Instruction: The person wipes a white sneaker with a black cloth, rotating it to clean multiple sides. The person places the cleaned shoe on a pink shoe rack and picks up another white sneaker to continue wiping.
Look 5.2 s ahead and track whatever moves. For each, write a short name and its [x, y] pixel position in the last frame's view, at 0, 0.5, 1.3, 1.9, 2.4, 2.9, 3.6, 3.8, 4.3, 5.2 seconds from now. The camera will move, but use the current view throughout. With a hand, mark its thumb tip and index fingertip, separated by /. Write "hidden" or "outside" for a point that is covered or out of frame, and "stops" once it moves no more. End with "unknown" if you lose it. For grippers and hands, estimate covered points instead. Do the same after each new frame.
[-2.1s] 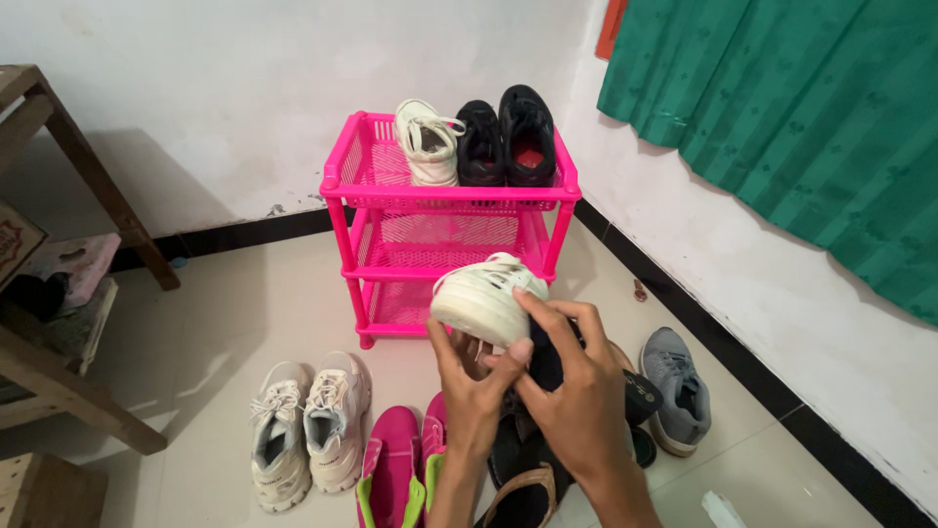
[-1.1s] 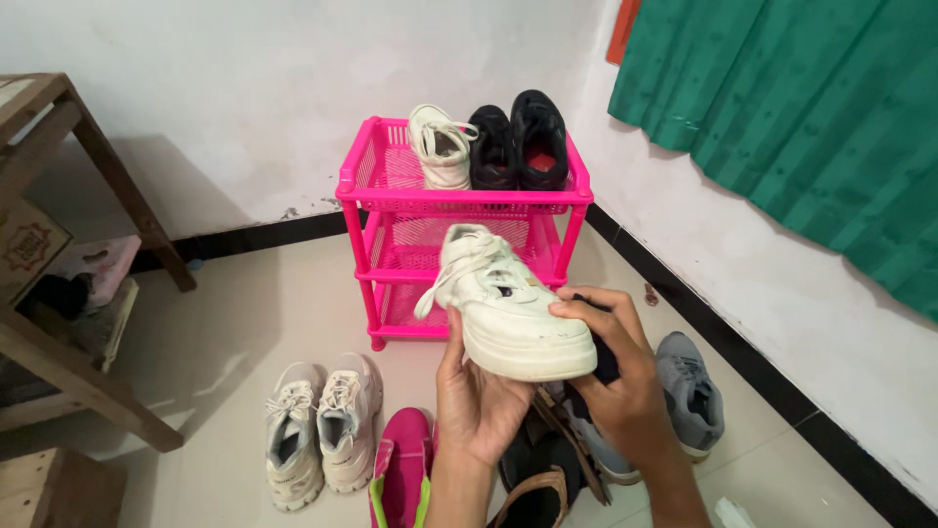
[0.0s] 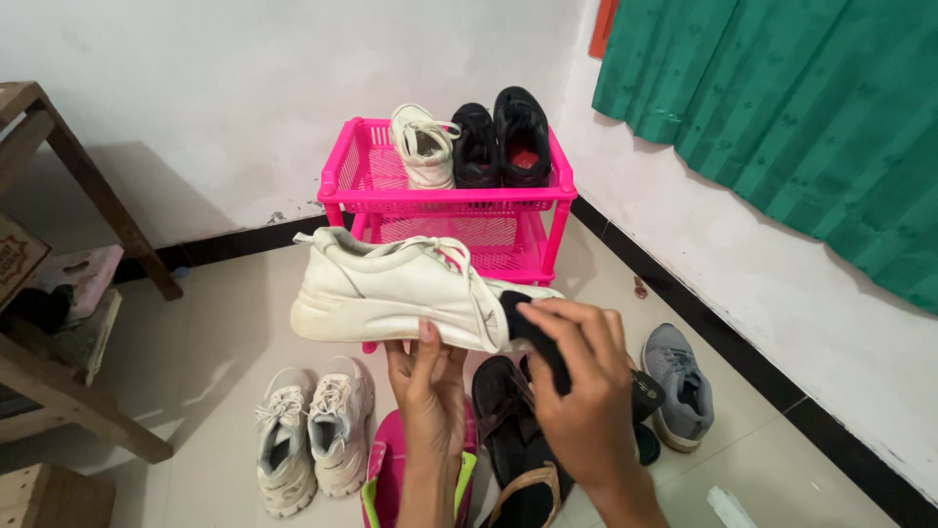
white sneaker: [410, 296] [416, 297] [413, 296] [441, 298] [456, 300] [444, 299] [462, 301] [448, 306] [444, 309] [464, 306]
black cloth: [536, 334] [592, 330] [607, 325] [590, 324] [581, 335] [586, 337] [564, 326] [589, 322] [555, 327] [596, 313]
left hand: [428, 329]/[404, 299] [414, 333]/[405, 297] [451, 333]/[388, 299] [475, 334]/[414, 293] [495, 347]/[442, 296] [475, 341]/[426, 296] [510, 350]/[446, 304] [479, 339]/[414, 304] [472, 334]/[410, 308] [460, 334]/[429, 313]
right hand: [534, 349]/[529, 309] [574, 322]/[573, 300] [585, 324]/[592, 292] [577, 325]/[576, 294] [569, 337]/[560, 300] [577, 338]/[569, 312] [549, 327]/[549, 294] [575, 315]/[574, 285] [545, 335]/[543, 301] [580, 312]/[585, 285]

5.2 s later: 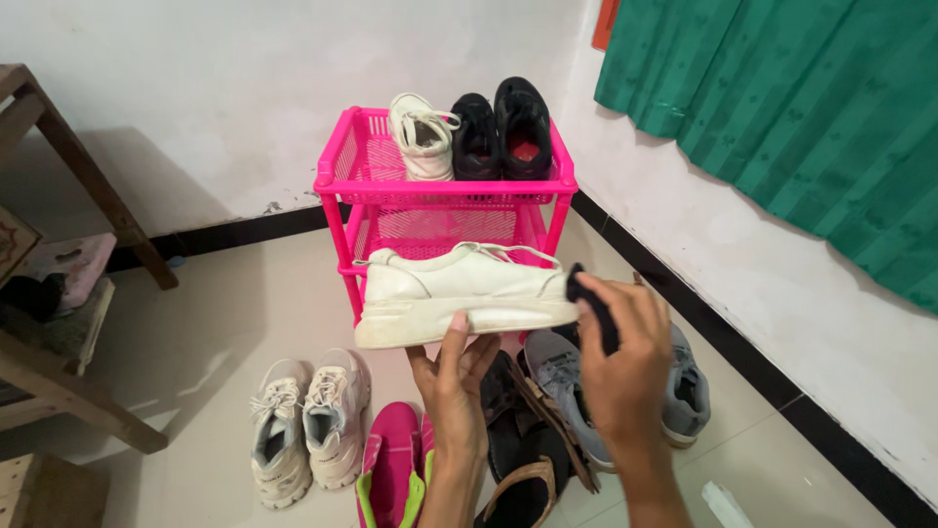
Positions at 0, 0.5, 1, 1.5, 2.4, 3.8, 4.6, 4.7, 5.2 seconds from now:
white sneaker: [462, 298] [458, 300] [469, 301] [461, 305] [476, 308] [506, 322] [489, 316] stops
black cloth: [595, 305] [541, 322] [611, 308] [579, 309] [568, 312] [550, 314] [558, 308] [564, 309] [552, 309]
left hand: [457, 325]/[426, 304] [450, 323]/[423, 301] [459, 330]/[433, 302] [455, 333]/[440, 305] [457, 337]/[460, 313] [474, 347]/[494, 312] [459, 350]/[474, 308] stops
right hand: [579, 304]/[584, 276] [527, 327]/[531, 295] [597, 298]/[605, 278] [564, 303]/[571, 281] [550, 312]/[560, 285] [535, 317]/[543, 288] [547, 312]/[552, 283] [552, 310]/[558, 283] [540, 313]/[545, 284]

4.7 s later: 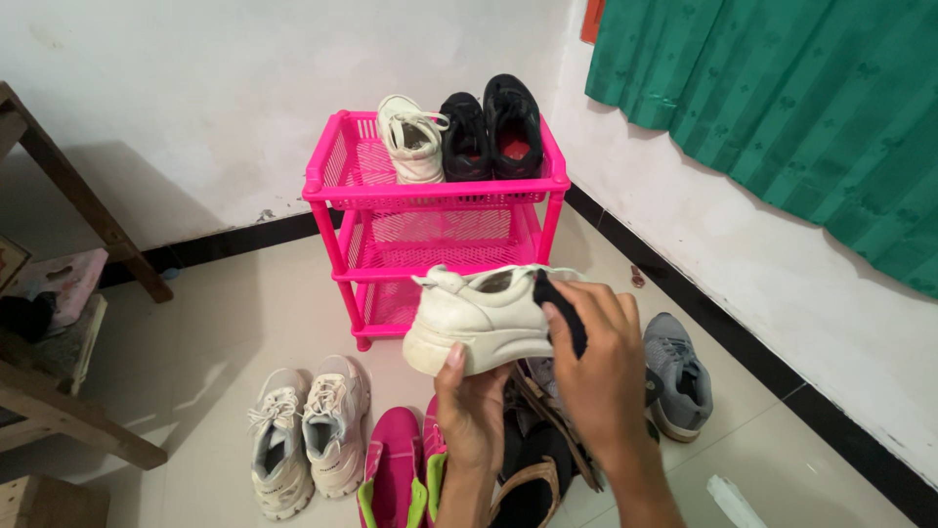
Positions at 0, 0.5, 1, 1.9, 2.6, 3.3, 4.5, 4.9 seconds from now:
white sneaker: [484, 318] [482, 318] [476, 310] [472, 308] [476, 311] [471, 309] [466, 314] [457, 310]
black cloth: [561, 309] [548, 311] [558, 306] [585, 301] [568, 325] [576, 313] [578, 291] [588, 295]
left hand: [451, 352]/[465, 310] [454, 350]/[466, 311] [429, 340]/[457, 307] [407, 345]/[434, 308] [424, 347]/[447, 311] [419, 349]/[437, 308] [410, 350]/[431, 311] [387, 347]/[407, 303]
right hand: [548, 311]/[555, 284] [537, 315]/[541, 285] [545, 305]/[552, 275] [582, 310]/[572, 284] [534, 315]/[563, 300] [547, 313]/[586, 292] [561, 296]/[589, 274] [582, 314]/[597, 274]

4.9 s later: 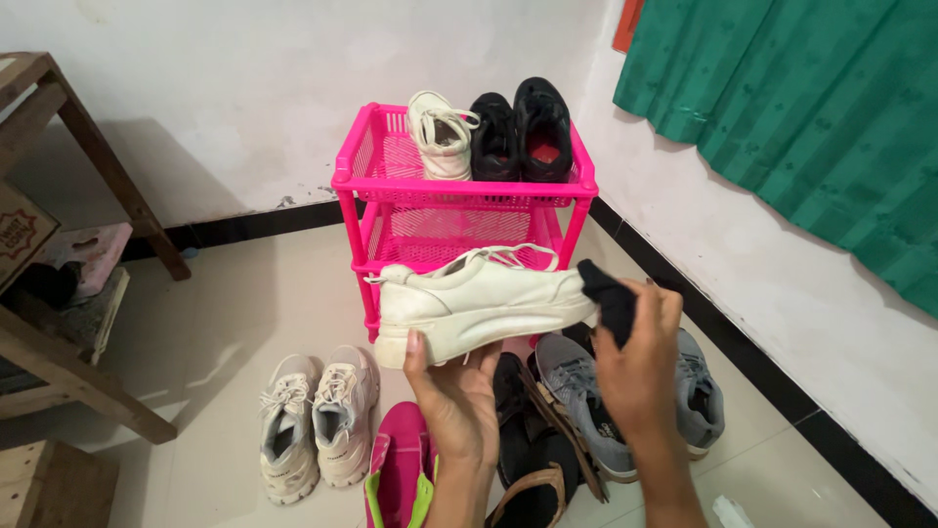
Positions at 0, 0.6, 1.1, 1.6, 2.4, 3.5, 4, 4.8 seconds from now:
black cloth: [610, 301] [539, 316] [624, 300] [572, 306] [520, 326] [487, 345] [556, 321] [538, 325]
left hand: [409, 340]/[428, 298] [399, 341]/[421, 298] [402, 342]/[426, 297] [406, 342]/[426, 298] [401, 341]/[426, 296] [410, 345]/[442, 304] [421, 344]/[436, 304] [454, 347]/[468, 312]
right hand: [603, 319]/[620, 280] [523, 339]/[539, 282] [612, 304]/[631, 275] [569, 331]/[572, 282] [528, 361]/[520, 300] [493, 379]/[485, 315] [552, 345]/[554, 286] [534, 358]/[539, 285]

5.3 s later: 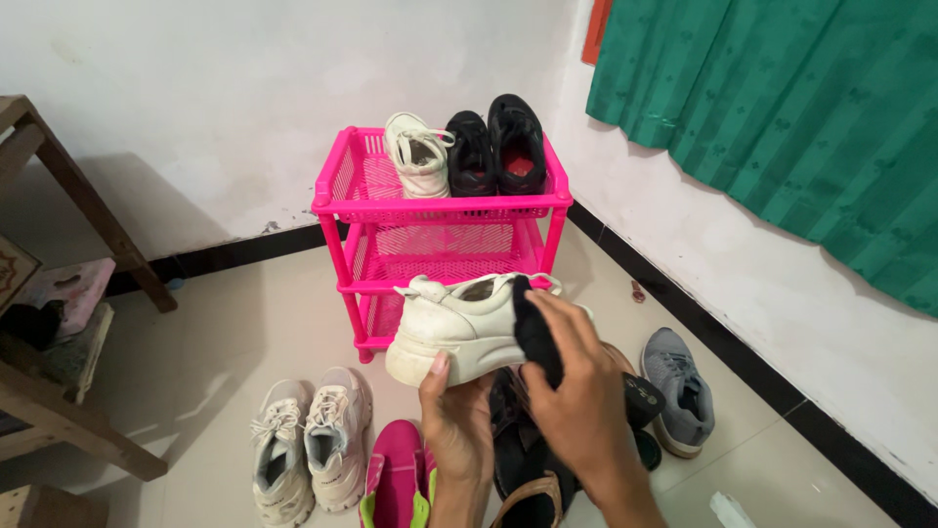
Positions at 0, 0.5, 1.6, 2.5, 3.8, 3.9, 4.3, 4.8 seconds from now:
white sneaker: [472, 327] [459, 321] [442, 320] stops
black cloth: [535, 331] [491, 343] [503, 332] [465, 359] [487, 345] [506, 337] [583, 316] [542, 323]
left hand: [434, 363]/[445, 323] [408, 361]/[433, 321] [377, 358]/[395, 317] [371, 363]/[401, 323] [375, 363]/[400, 323] [372, 361]/[395, 320] stops
right hand: [530, 359]/[533, 290] [491, 383]/[484, 310] [516, 374]/[500, 314] [471, 400]/[456, 340] [505, 385]/[477, 338] [522, 378]/[495, 329] [580, 338]/[575, 282] [543, 354]/[530, 297]

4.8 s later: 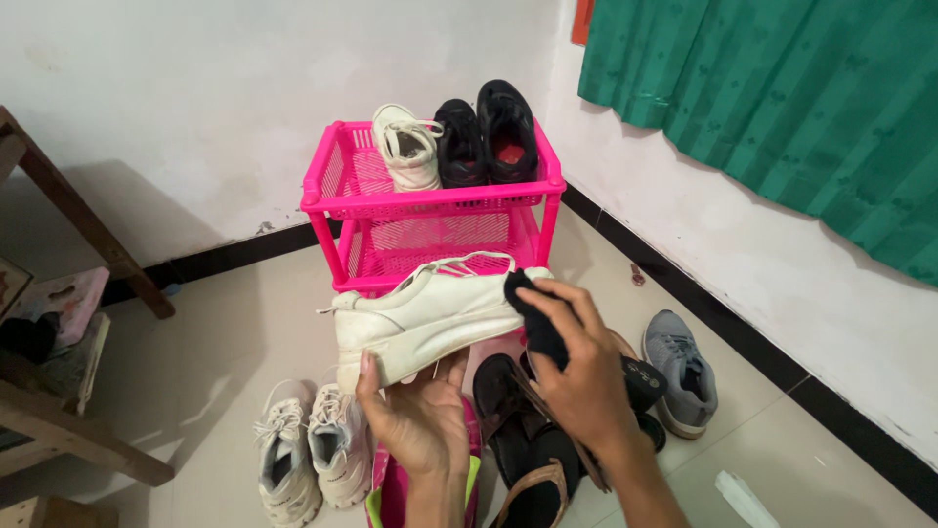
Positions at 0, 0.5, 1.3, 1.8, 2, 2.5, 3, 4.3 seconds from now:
white sneaker: [437, 317] [442, 319] [455, 322] [449, 321] [453, 321] [445, 324] [450, 319] [516, 304]
black cloth: [538, 317] [560, 317] [536, 325] [491, 338] [529, 320] [477, 350] [485, 351] [573, 344]
left hand: [363, 360]/[389, 313] [379, 357]/[400, 313] [405, 354]/[423, 319] [404, 357]/[423, 319] [409, 353]/[426, 318] [429, 354]/[420, 321] [440, 343]/[416, 317] [442, 325]/[525, 338]
right hand: [539, 347]/[525, 291] [557, 343]/[547, 286] [534, 350]/[529, 292] [490, 373]/[481, 301] [525, 351]/[525, 286] [476, 388]/[462, 311] [472, 387]/[481, 306] [527, 363]/[556, 280]

